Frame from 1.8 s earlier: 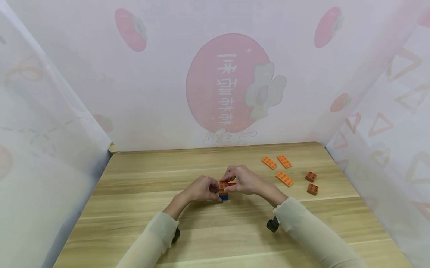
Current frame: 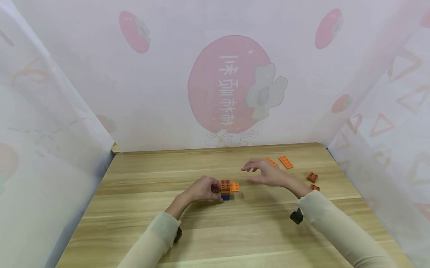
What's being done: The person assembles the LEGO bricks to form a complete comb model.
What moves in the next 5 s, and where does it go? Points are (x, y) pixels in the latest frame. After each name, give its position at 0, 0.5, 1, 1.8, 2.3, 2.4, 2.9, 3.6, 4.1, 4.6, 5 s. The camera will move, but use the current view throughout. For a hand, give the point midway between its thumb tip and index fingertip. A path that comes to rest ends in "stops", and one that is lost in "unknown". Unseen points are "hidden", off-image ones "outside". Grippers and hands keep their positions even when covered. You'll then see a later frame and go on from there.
orange 2x4 LEGO plate: (287, 180) (287, 180) (287, 180) (287, 180) (285, 178) (285, 178) (285, 179) (282, 179) (276, 177) (265, 176) (254, 175)
right hand: (235, 175) (248, 172) (262, 170) (273, 175) (274, 178) (274, 178) (274, 179) (272, 178) (264, 176) (254, 175) (243, 176)

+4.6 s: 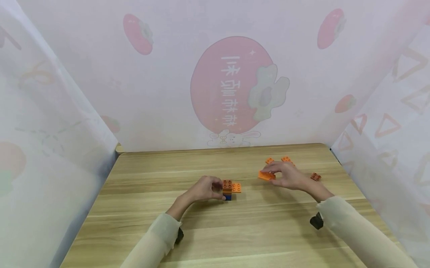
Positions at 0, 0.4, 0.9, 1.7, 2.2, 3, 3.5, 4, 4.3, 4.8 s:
orange 2x4 LEGO plate: (267, 176) (256, 176) (247, 176) (235, 181) (232, 183) stops
right hand: (256, 176) (245, 177) (236, 177) (225, 182) (222, 183) stops

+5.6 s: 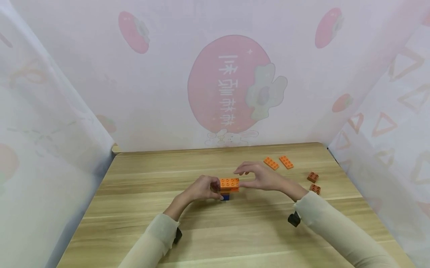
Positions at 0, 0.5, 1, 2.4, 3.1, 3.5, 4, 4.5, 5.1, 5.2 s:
brown 2x2 LEGO brick: (315, 190) (315, 190) (315, 190) (315, 190) (314, 191) (314, 191) (312, 191) (308, 189) (297, 187) (295, 187)
right hand: (228, 179) (242, 178) (259, 176) (293, 183) (303, 190) (304, 192) (303, 191) (298, 189) (288, 187) (286, 187)

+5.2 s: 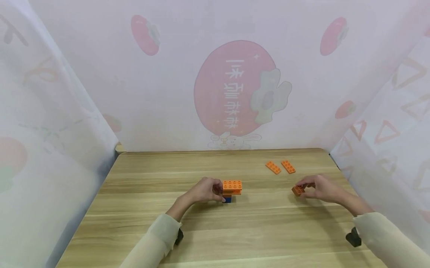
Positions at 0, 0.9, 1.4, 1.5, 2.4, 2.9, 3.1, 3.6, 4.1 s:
brown 2x2 LEGO brick: (298, 191) (280, 186) (270, 182) (268, 181) (247, 179) (237, 179) (234, 180) (229, 182) (229, 182)
right hand: (288, 190) (271, 187) (261, 182) (259, 181) (238, 179) (227, 180) (224, 181) (219, 182) (219, 182)

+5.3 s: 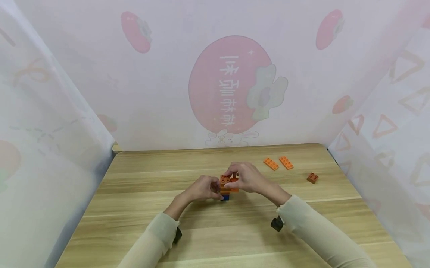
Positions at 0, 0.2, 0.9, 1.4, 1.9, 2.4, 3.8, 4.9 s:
right hand: (216, 181) (216, 181) (216, 181) (216, 181) (217, 181) (225, 173) (252, 164) (258, 161)

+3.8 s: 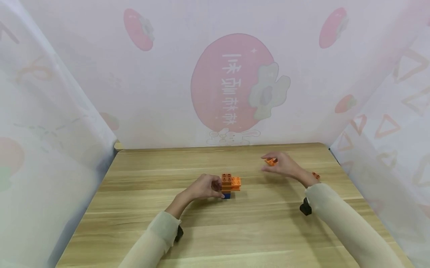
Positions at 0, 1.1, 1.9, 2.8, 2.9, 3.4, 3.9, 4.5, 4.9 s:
orange 2x4 LEGO plate: (271, 162) (272, 161) (272, 164) (271, 165) (270, 165) (263, 163) (252, 164) (243, 167) (238, 170)
right hand: (253, 163) (260, 160) (261, 163) (261, 165) (260, 164) (253, 163) (241, 164) (232, 169) (227, 172)

